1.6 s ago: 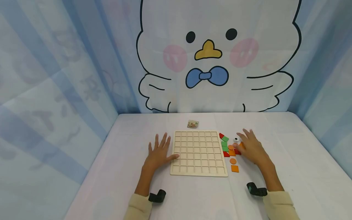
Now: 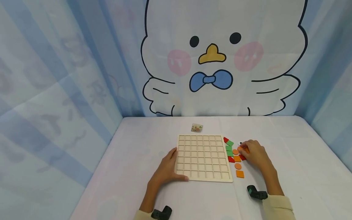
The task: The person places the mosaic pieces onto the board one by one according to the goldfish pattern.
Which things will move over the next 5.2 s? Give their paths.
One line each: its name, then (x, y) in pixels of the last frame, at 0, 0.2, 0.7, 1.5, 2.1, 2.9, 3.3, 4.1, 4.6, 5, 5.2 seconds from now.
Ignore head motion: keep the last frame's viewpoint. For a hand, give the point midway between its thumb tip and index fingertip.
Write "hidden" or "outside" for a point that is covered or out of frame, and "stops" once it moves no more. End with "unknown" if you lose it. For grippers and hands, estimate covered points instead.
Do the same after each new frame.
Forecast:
round orange mosaic piece: (240, 149) (241, 149) (235, 147) (218, 144) (203, 145) (184, 147) (181, 147) stops
right hand: (240, 149) (240, 147) (235, 146) (218, 144) (203, 145) (184, 147) (181, 146) (182, 147) (182, 146) (188, 144) (194, 141)

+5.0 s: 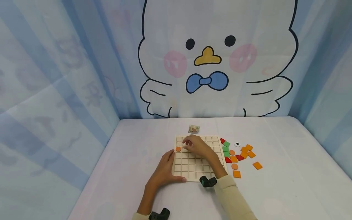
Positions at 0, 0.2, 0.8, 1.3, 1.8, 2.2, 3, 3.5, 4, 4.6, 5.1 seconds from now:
round orange mosaic piece: (232, 153) (232, 153) (232, 153) (232, 153) (232, 153) (232, 152) (233, 150) (220, 151) (202, 156) (185, 159) (179, 161)
right hand: (185, 144) (191, 142) (218, 142) (231, 149) (232, 152) (232, 152) (232, 150) (220, 150) (202, 155) (184, 159) (179, 160)

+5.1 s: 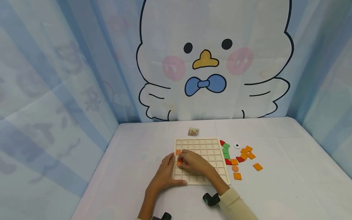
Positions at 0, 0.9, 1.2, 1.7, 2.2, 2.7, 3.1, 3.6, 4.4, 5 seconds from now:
round orange mosaic piece: (235, 169) (235, 169) (235, 169) (235, 169) (235, 169) (235, 169) (235, 169) (235, 168) (235, 167) (230, 161)
right hand: (180, 163) (179, 163) (179, 163) (180, 163) (191, 158) (213, 156) (231, 158) (235, 167) (235, 166) (229, 160)

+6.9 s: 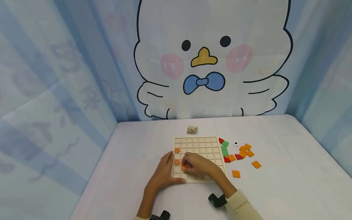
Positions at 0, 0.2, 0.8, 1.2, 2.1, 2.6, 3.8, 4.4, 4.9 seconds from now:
right hand: (184, 167) (184, 167) (184, 167) (184, 168) (192, 162) (206, 158) (226, 160) stops

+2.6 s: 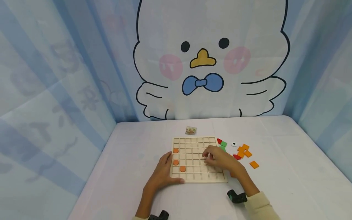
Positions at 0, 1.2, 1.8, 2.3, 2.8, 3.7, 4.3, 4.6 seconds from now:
red quarter-circle mosaic piece: hidden (225, 160) (225, 159) (226, 157) (226, 158) (227, 156) (212, 151) (206, 150)
right hand: (205, 158) (224, 160) (224, 160) (226, 158) (226, 158) (227, 156) (214, 151) (207, 150)

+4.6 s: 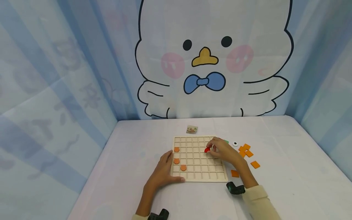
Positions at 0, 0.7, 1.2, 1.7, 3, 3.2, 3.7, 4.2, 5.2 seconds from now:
red quarter-circle mosaic piece: (207, 150) (191, 151) stops
right hand: (208, 150) (192, 150) (191, 149) (191, 149) (192, 149) (195, 148) (206, 146) (221, 148) (234, 158)

